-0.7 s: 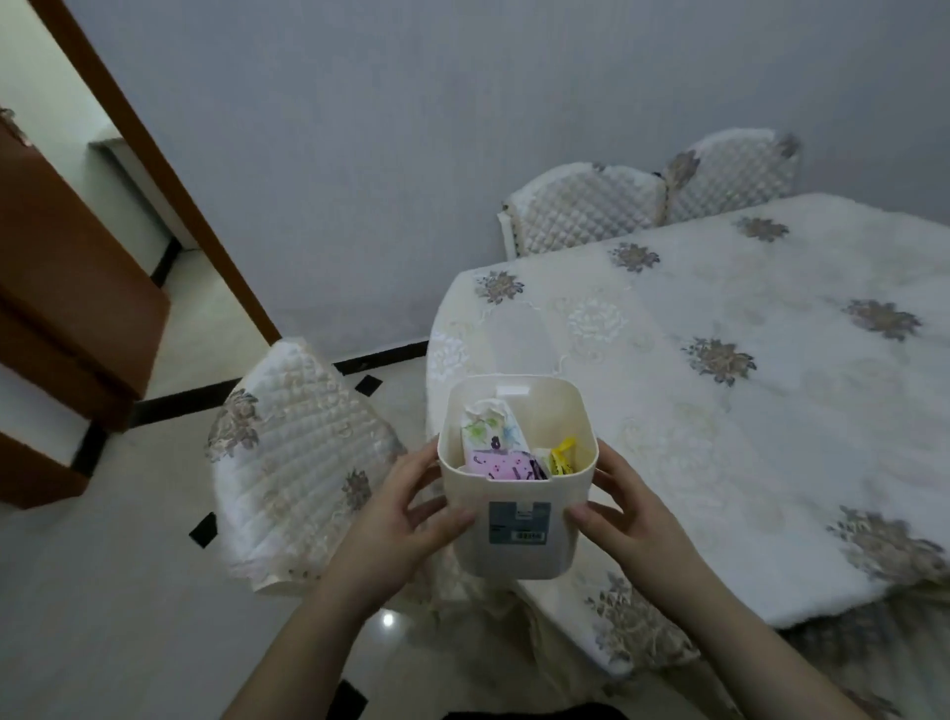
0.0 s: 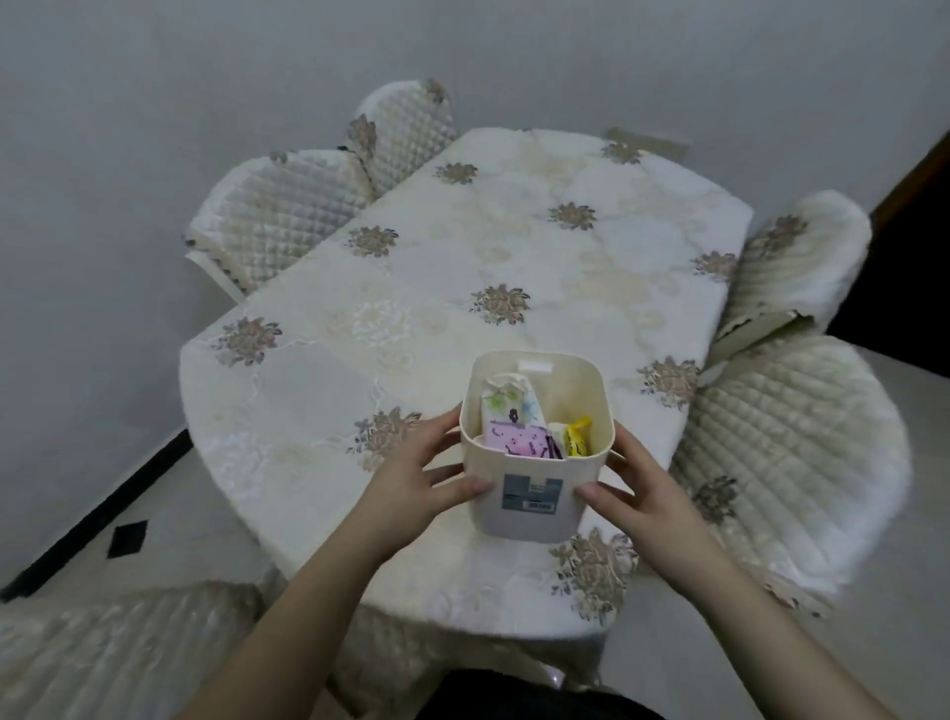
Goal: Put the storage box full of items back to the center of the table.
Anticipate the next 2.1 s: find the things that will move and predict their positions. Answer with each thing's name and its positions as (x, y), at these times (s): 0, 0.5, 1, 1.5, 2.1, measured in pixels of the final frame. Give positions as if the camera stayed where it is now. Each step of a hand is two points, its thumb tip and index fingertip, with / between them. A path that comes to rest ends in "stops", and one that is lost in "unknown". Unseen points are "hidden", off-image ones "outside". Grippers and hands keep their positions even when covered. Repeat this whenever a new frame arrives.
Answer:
white plastic storage box with packets: (536, 442) (636, 453) (587, 466) (535, 467) (532, 468)
left hand: (489, 480)/(473, 405) (586, 471)/(588, 404) (541, 493)/(549, 425) (488, 507)/(500, 435) (454, 459)/(484, 465)
right hand: (578, 479)/(589, 413) (658, 510)/(691, 446) (605, 523)/(641, 460) (575, 531)/(585, 478) (567, 505)/(559, 494)

